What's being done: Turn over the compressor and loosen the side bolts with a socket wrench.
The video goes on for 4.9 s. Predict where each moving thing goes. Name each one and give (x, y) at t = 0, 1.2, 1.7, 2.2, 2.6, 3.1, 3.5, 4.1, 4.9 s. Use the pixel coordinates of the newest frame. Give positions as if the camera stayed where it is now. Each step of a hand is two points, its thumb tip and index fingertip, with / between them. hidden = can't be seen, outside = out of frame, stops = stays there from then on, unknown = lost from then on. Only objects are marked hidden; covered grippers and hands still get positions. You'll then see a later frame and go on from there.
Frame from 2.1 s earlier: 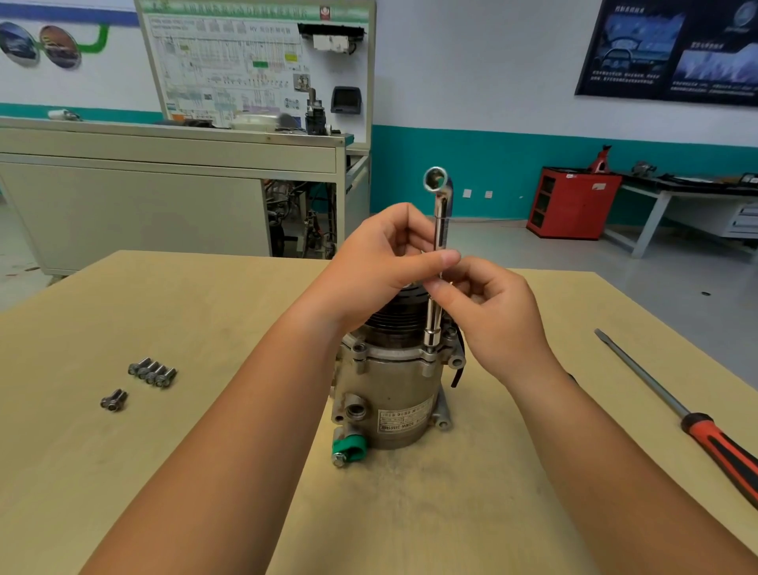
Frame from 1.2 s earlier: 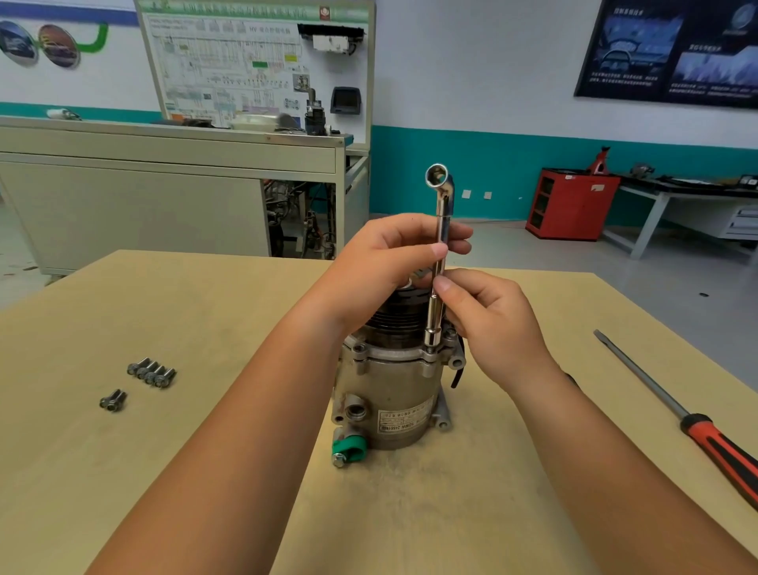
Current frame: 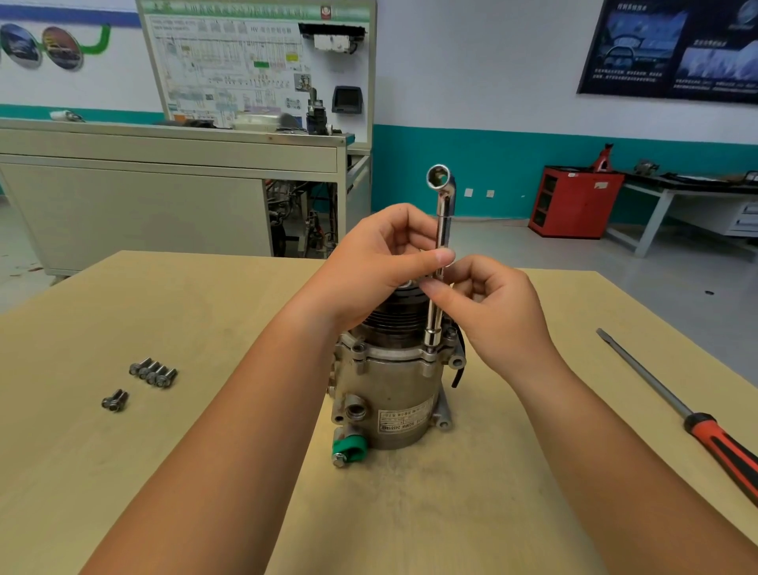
L-shaped chrome socket wrench: (441, 253) (441, 252) (596, 243) (647, 410) (641, 412) (632, 415) stops
small hex bolt: hidden hidden (425, 344) (425, 344) (425, 344) (416, 341) (406, 337) (150, 403) (126, 406)
left hand: (447, 259)/(442, 243) (463, 260)/(434, 251) (592, 294)/(554, 217) outside/(738, 448) (575, 494)/(571, 452) (506, 417)/(441, 319) (472, 469)/(413, 337) (133, 442)/(120, 392) (334, 530)/(355, 451)
right hand: (421, 278)/(433, 289) (419, 281)/(418, 281) (557, 246)/(531, 280) (646, 407)/(665, 439) (524, 354)/(536, 364) (420, 343)/(425, 341) (391, 354)/(393, 336) (148, 398)/(144, 394) (314, 476)/(278, 479)

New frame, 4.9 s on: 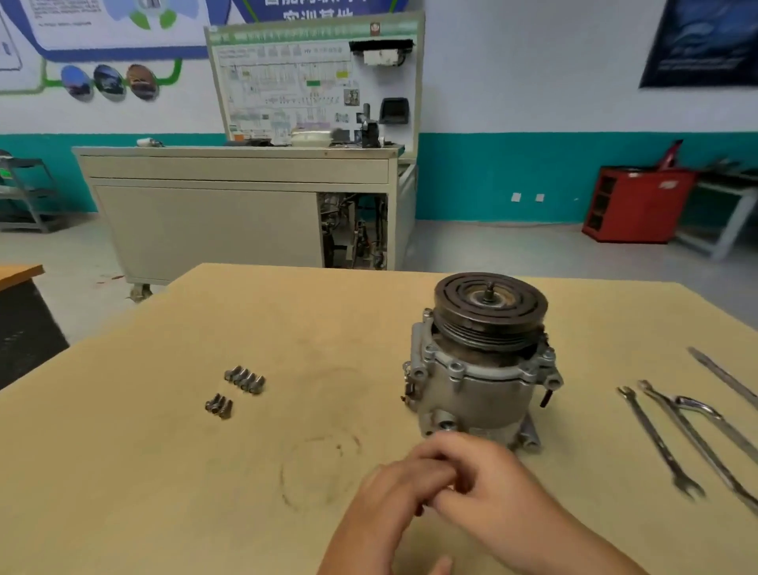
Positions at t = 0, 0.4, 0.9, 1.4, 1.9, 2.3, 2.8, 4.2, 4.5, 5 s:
L-shaped chrome socket wrench: (731, 432) (731, 432) outside (596, 275) (572, 279) (573, 279) (584, 283) (582, 276) (574, 278) (576, 276)
left hand: (463, 552)/(479, 473) outside outside (625, 206)/(617, 144) (582, 229)/(603, 217) (587, 251)/(602, 241) (588, 275)/(606, 270) (578, 277)/(595, 268) (574, 286)/(568, 272) (563, 276)/(587, 273)
right hand: (430, 493)/(400, 494) outside (749, 410)/outside (575, 265)/(570, 284) (550, 267)/(554, 272) (582, 174)/(570, 210) (606, 167)/(579, 227) (565, 241)/(594, 233) (561, 241)/(586, 242) (573, 240)/(569, 248)

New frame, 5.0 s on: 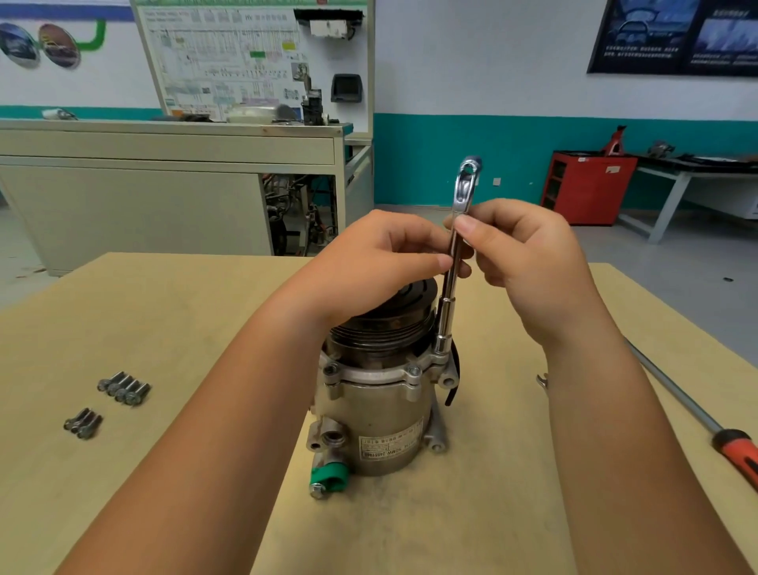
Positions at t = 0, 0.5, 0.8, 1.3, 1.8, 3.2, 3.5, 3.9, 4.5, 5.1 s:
left hand: (445, 260)/(469, 257) (465, 274)/(458, 264) (448, 271)/(469, 258) (469, 279)/(446, 268) (453, 282)/(453, 272) (446, 272)/(464, 268) (463, 282)/(452, 279) (447, 272)/(465, 268) (466, 282)/(448, 274) (462, 280)/(444, 272)
right hand: (451, 218)/(443, 227) (435, 226)/(454, 235) (448, 219)/(434, 237) (427, 239)/(456, 237) (439, 227)/(445, 219) (449, 221)/(435, 231) (434, 240)/(448, 227) (449, 224)/(440, 232) (436, 234)/(451, 236) (434, 242)/(456, 236)

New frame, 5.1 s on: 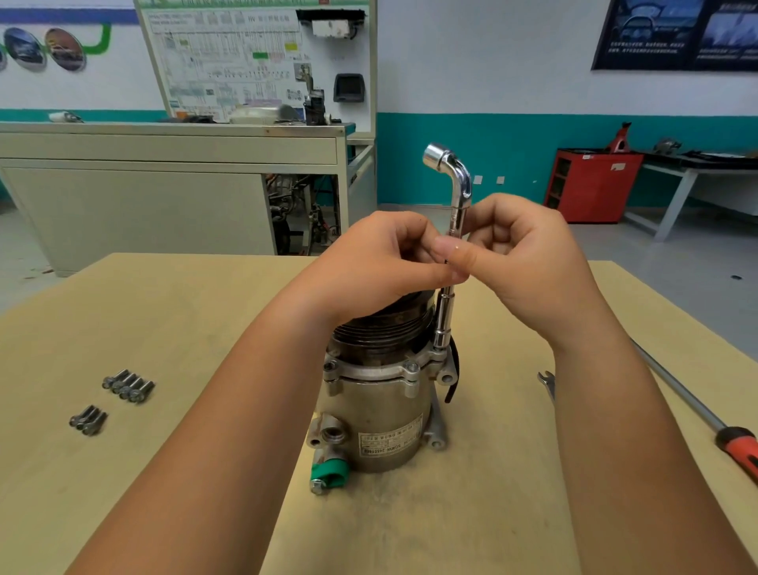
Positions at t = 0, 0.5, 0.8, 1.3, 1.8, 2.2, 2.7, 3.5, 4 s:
left hand: (460, 277)/(442, 268) (451, 263)/(465, 263) (462, 273)/(445, 269) (444, 272)/(460, 268) (460, 279)/(441, 265) (448, 271)/(464, 268) (465, 278)/(450, 269) (463, 278)/(439, 273) (457, 275)/(461, 273)
right hand: (431, 239)/(453, 232) (445, 225)/(432, 216) (439, 231)/(456, 226) (449, 222)/(431, 214) (435, 232)/(458, 235) (454, 227)/(452, 228) (441, 232)/(443, 234) (435, 237)/(446, 227) (442, 227)/(444, 220)

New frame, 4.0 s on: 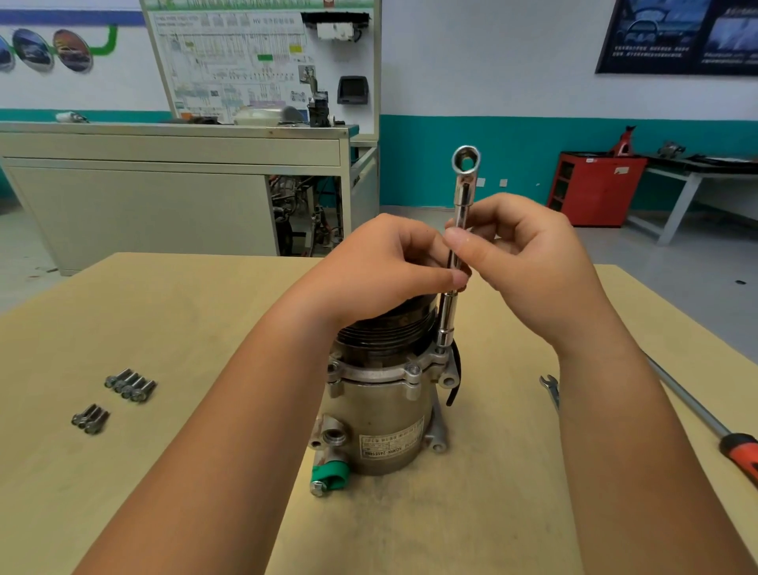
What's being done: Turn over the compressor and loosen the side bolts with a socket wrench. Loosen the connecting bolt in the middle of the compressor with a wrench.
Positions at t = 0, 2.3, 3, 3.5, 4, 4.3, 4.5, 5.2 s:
L-shaped chrome socket wrench: (455, 253) hidden (657, 445) stops
metal compressor with pulley: (383, 379) (383, 379) (383, 379) (383, 379) (383, 379) (383, 379) (376, 371) (396, 393)
small hex bolt: hidden (441, 325) (393, 350) (100, 426) (111, 423) stops
left hand: (460, 277)/(463, 276) (583, 534)/(565, 435) (427, 512)/(390, 385) (70, 478)/(57, 435) (90, 468)/(95, 421) (306, 460)/(274, 352) (402, 427)/(304, 346) (363, 363)/(311, 306)
right hand: (445, 229)/(447, 223) (467, 332)/(462, 331) (379, 376)/(362, 361) (101, 419)/(102, 416) (132, 407)/(85, 383) (501, 298)/(505, 270) (448, 288)/(419, 289) (467, 361)/(441, 341)

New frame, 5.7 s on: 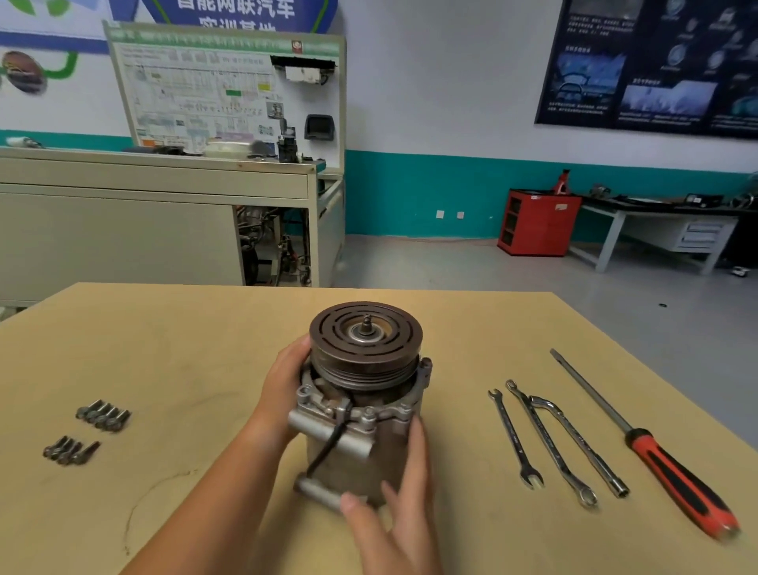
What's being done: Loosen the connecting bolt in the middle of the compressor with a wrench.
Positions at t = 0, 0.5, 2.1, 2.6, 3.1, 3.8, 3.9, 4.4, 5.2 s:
metal compressor with pulley: (361, 409) (357, 412) hidden (360, 405) (357, 411) (389, 401) (394, 399) (399, 398) (400, 398)
long offset ring wrench: (548, 442) (548, 442) (275, 508) (368, 510) (516, 455) (456, 510) (483, 483) (554, 491) (564, 485)
left hand: (321, 337)/(348, 345) (298, 326)/(326, 325) unknown
right hand: (339, 523)/(398, 414) (393, 514)/(391, 451) (289, 471)/(261, 514) (321, 475)/(346, 510) (425, 406)/(466, 440) (426, 454)/(416, 498) (451, 425)/(435, 459) (460, 410)/(464, 448) (516, 446)/(533, 469)

